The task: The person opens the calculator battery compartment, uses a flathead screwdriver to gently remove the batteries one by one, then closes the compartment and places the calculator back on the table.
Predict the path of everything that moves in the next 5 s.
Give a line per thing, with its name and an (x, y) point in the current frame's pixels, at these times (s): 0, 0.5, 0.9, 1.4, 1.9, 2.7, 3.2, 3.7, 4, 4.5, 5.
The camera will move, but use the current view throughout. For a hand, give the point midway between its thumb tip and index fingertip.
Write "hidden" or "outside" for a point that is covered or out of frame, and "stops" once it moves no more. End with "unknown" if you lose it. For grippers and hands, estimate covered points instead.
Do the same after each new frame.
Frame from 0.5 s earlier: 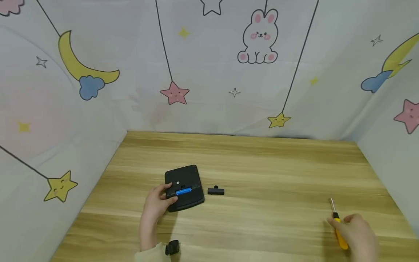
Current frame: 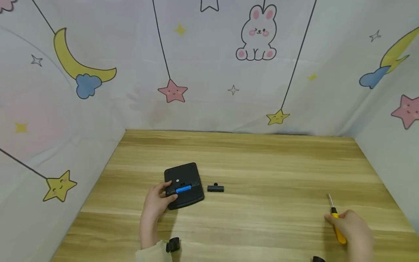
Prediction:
yellow-handled flathead screwdriver: (336, 221) (330, 214) (325, 209) (313, 202) (303, 193) (283, 186) (265, 186) (244, 190) (237, 189) (230, 188) (223, 189)

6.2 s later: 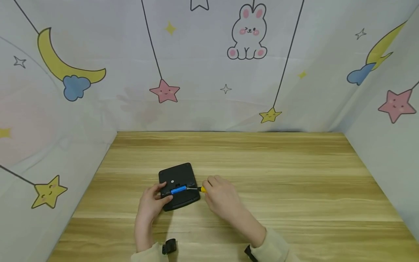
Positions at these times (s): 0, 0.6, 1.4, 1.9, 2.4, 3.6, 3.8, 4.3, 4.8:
right hand: (202, 188) (197, 187) (190, 188) (192, 186) (196, 186) (201, 186) (200, 186) (197, 190) (201, 188)

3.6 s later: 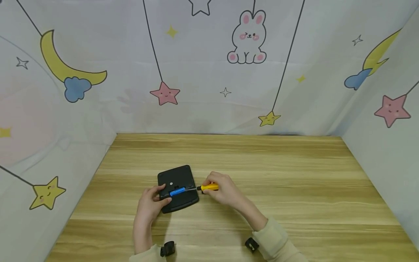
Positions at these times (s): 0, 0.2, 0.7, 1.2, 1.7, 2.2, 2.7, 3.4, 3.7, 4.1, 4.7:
yellow-handled flathead screwdriver: (205, 188) (205, 187) (201, 192) (205, 189) (214, 185) (229, 182) (243, 184) (253, 186) stops
right hand: (200, 188) (200, 188) (196, 192) (201, 190) (210, 184) (224, 181) (238, 184) (248, 186) stops

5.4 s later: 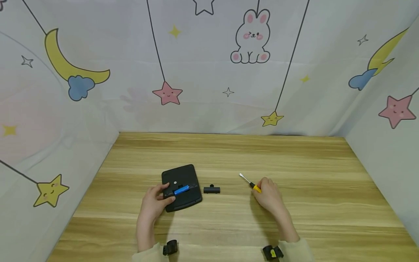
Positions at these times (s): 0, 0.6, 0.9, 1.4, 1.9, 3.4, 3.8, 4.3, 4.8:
right hand: (252, 188) (250, 183) (245, 182) (231, 185) (221, 185) (191, 186) (184, 188) (179, 188) (179, 189)

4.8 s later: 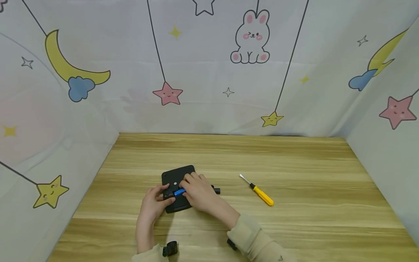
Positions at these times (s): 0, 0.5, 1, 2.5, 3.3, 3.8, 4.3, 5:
blue cylindrical battery: (181, 191) (181, 192) (179, 192) (183, 192) (196, 193) (206, 193) (213, 192) (224, 191)
right hand: (179, 189) (178, 190) (179, 190) (182, 188) (194, 192) (203, 192) (211, 191) (220, 192)

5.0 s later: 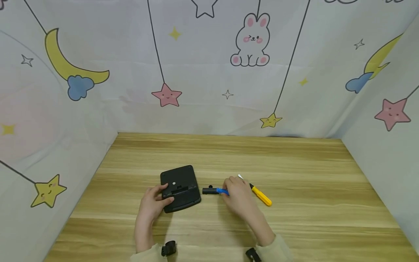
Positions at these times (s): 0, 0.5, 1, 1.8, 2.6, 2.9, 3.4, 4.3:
blue cylindrical battery: (223, 191) (230, 192) (232, 193) (234, 193) (231, 194) (231, 194) (229, 195) hidden
right hand: (219, 192) (226, 193) (230, 194) (231, 193) (228, 193) (228, 193) (226, 190) (211, 188)

